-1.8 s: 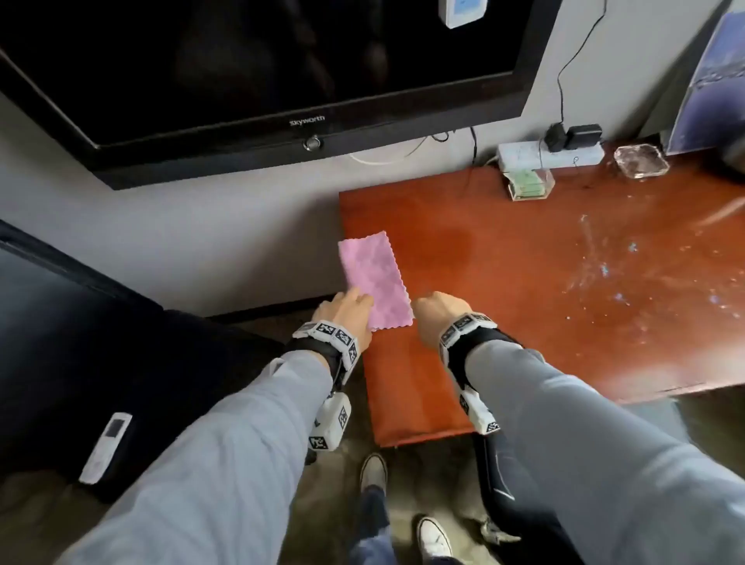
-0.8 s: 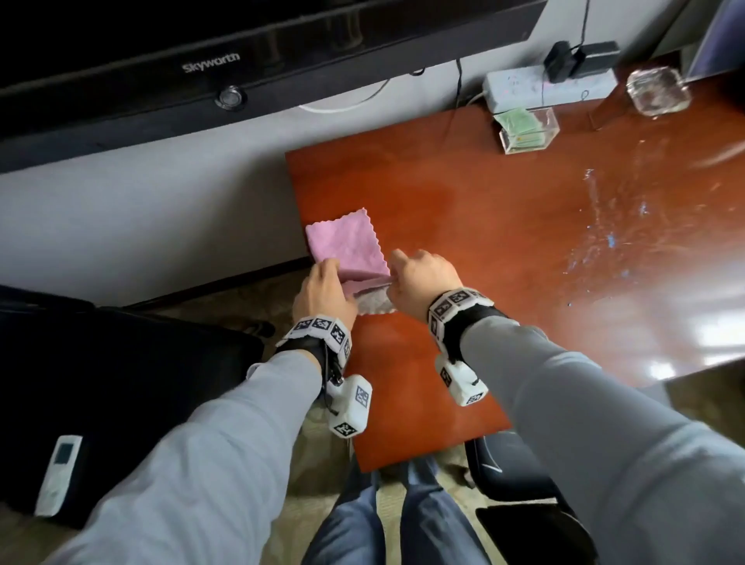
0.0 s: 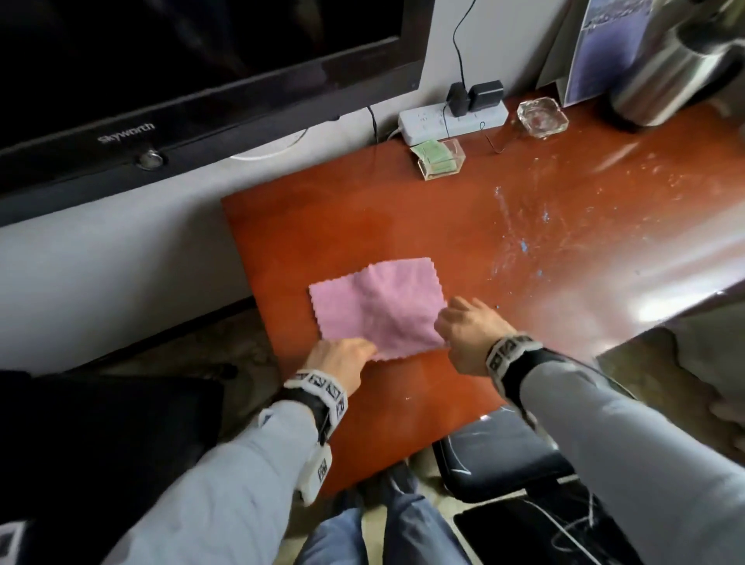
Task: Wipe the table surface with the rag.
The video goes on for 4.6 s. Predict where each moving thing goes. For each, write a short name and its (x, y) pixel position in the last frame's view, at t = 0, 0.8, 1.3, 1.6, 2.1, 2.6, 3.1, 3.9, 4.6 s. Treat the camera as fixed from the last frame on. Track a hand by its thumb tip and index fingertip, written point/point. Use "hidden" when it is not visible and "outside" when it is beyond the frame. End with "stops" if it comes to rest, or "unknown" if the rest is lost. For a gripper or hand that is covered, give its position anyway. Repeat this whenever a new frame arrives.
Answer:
pink cleaning rag: (380, 310) (444, 364) (475, 293) (480, 343) (501, 286) (531, 293) (531, 263) (529, 251) (541, 278)
left hand: (346, 355)/(374, 349) (378, 347)/(364, 314) (400, 337)/(380, 304) (407, 332)/(380, 303) (426, 315)/(405, 277) (453, 280)/(431, 249) (453, 279)/(439, 242) (460, 274)/(443, 240) (461, 272)/(443, 240)
right hand: (461, 357)/(453, 345) (407, 378)/(415, 340) (439, 306)/(446, 273) (443, 361)/(449, 326) (463, 293)/(474, 264) (491, 308)/(497, 278) (493, 278)/(498, 247) (486, 250)/(494, 221) (494, 283)/(501, 249)

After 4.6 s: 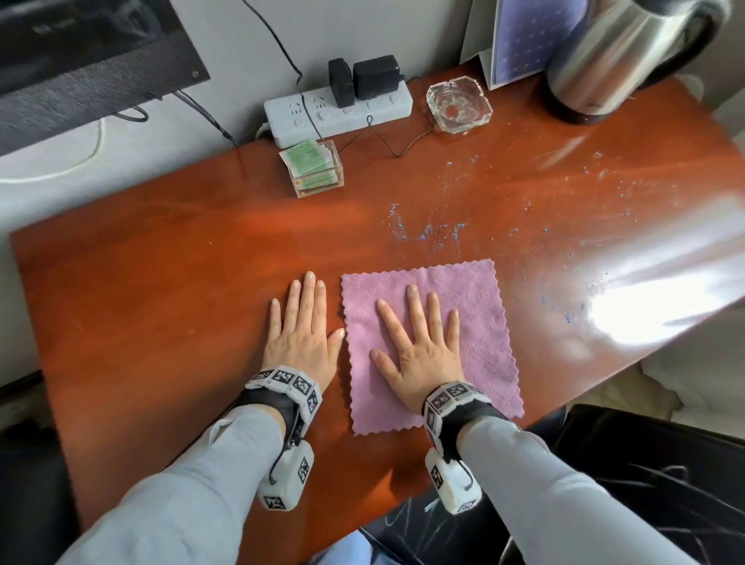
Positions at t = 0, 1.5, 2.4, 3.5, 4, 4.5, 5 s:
pink cleaning rag: (428, 346) (461, 258) (467, 283) (660, 266) (663, 236) (674, 229) (683, 229)
left hand: (338, 328)/(316, 284) (379, 275)/(352, 233) (379, 274)/(352, 233) (532, 288)/(525, 238) (564, 266)/(536, 225) (564, 267)/(536, 226) (582, 241)/(569, 192)
right hand: (376, 347)/(387, 299) (419, 254)/(426, 218) (428, 272)/(438, 238) (703, 241)/(702, 225) (641, 212)/(650, 187) (641, 205)/(652, 181) (649, 209)/(662, 184)

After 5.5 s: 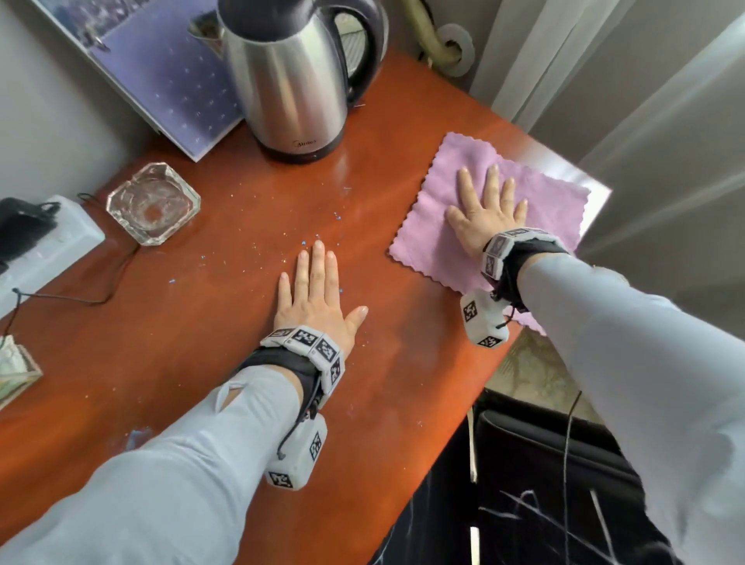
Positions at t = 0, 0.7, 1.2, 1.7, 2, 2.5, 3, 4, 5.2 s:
pink cleaning rag: (491, 226) (429, 165) (438, 261) (492, 257) (524, 250) (526, 238) (403, 413) (390, 309) (300, 228)
left hand: (363, 301)/(326, 250) (360, 304)/(322, 254) (364, 304)/(329, 253) (375, 303)/(344, 252) (374, 304)/(342, 254) (374, 304)/(343, 253) (331, 358)/(303, 303) (274, 385)/(226, 333) (255, 367)/(194, 312)
right hand: (451, 208)/(462, 171) (386, 151)/(399, 119) (391, 252)/(396, 210) (463, 244)/(459, 204) (534, 250)/(538, 195) (482, 229)/(508, 194) (357, 416)/(382, 363) (334, 301)/(366, 257) (252, 232)/(251, 194)

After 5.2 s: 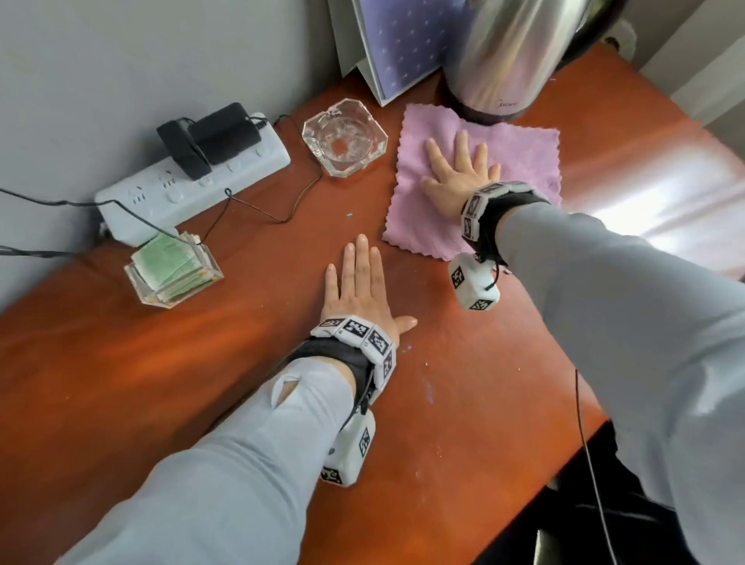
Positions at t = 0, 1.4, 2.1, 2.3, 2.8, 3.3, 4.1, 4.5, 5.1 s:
pink cleaning rag: (474, 186) (455, 212) (458, 242) (422, 228) (441, 310) (569, 210) (532, 249) (518, 281) (548, 366)
left hand: (411, 312)/(368, 246) (399, 312)/(333, 229) (372, 355)/(303, 258) (376, 353)/(303, 257) (386, 378)/(339, 264) (388, 324)/(368, 247) (379, 289)/(369, 253) (405, 385)/(369, 258) (405, 455)/(371, 324)
right hand: (428, 181)/(430, 145) (411, 212)/(394, 174) (427, 234)/(418, 195) (372, 227)/(361, 189) (409, 296)/(395, 261) (555, 184)/(554, 160) (486, 245)/(483, 196) (484, 281)/(467, 232) (526, 345)/(521, 298)

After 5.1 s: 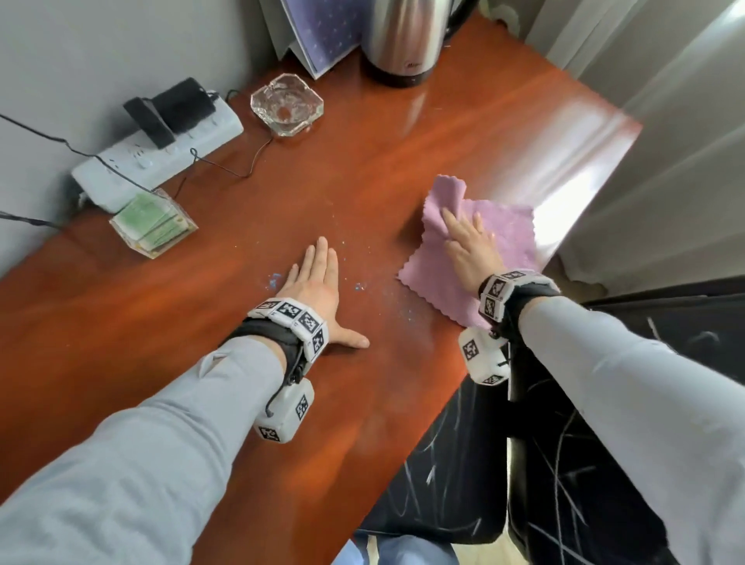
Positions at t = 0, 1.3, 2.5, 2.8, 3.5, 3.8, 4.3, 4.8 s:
pink cleaning rag: (471, 256) (429, 313) (358, 261) (342, 296) (307, 326) (306, 388) (308, 267) (265, 275)
left hand: (370, 342)/(328, 247) (294, 369)/(247, 327) (292, 338)/(252, 297) (280, 356)/(247, 311) (248, 391)/(218, 340) (239, 397)/(217, 343) (236, 350)/(200, 306) (232, 351)/(197, 306)
right hand: (452, 242)/(444, 209) (393, 308)/(381, 274) (317, 255)/(303, 231) (295, 288)/(281, 268) (269, 342)/(262, 301) (268, 403)/(266, 358) (280, 263)/(283, 213) (223, 280)/(206, 248)

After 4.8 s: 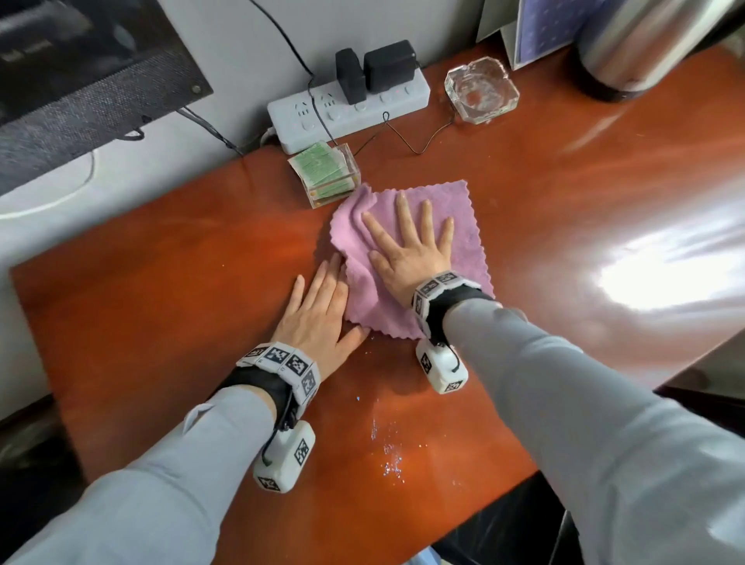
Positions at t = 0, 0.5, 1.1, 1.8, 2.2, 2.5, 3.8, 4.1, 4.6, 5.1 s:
pink cleaning rag: (412, 259) (381, 348) (376, 407) (383, 459) (401, 430) (424, 429) (419, 321) (429, 298) (383, 323) (358, 445)
left hand: (364, 322)/(340, 267) (322, 339)/(344, 278) (367, 422)/(359, 355) (294, 465)/(257, 412) (286, 462)/(255, 412) (284, 468)/(256, 414) (324, 385)/(281, 328) (321, 393)/(275, 329) (318, 405)/(275, 332) (270, 462)/(262, 400)
right hand: (373, 250)/(366, 215) (373, 333)/(376, 284) (374, 408)/(383, 354) (347, 497)/(338, 445) (359, 458)/(373, 405) (380, 449)/(401, 398) (369, 352)/(397, 294) (384, 328)/(407, 271) (352, 356)/(353, 299) (323, 477)/(327, 419)

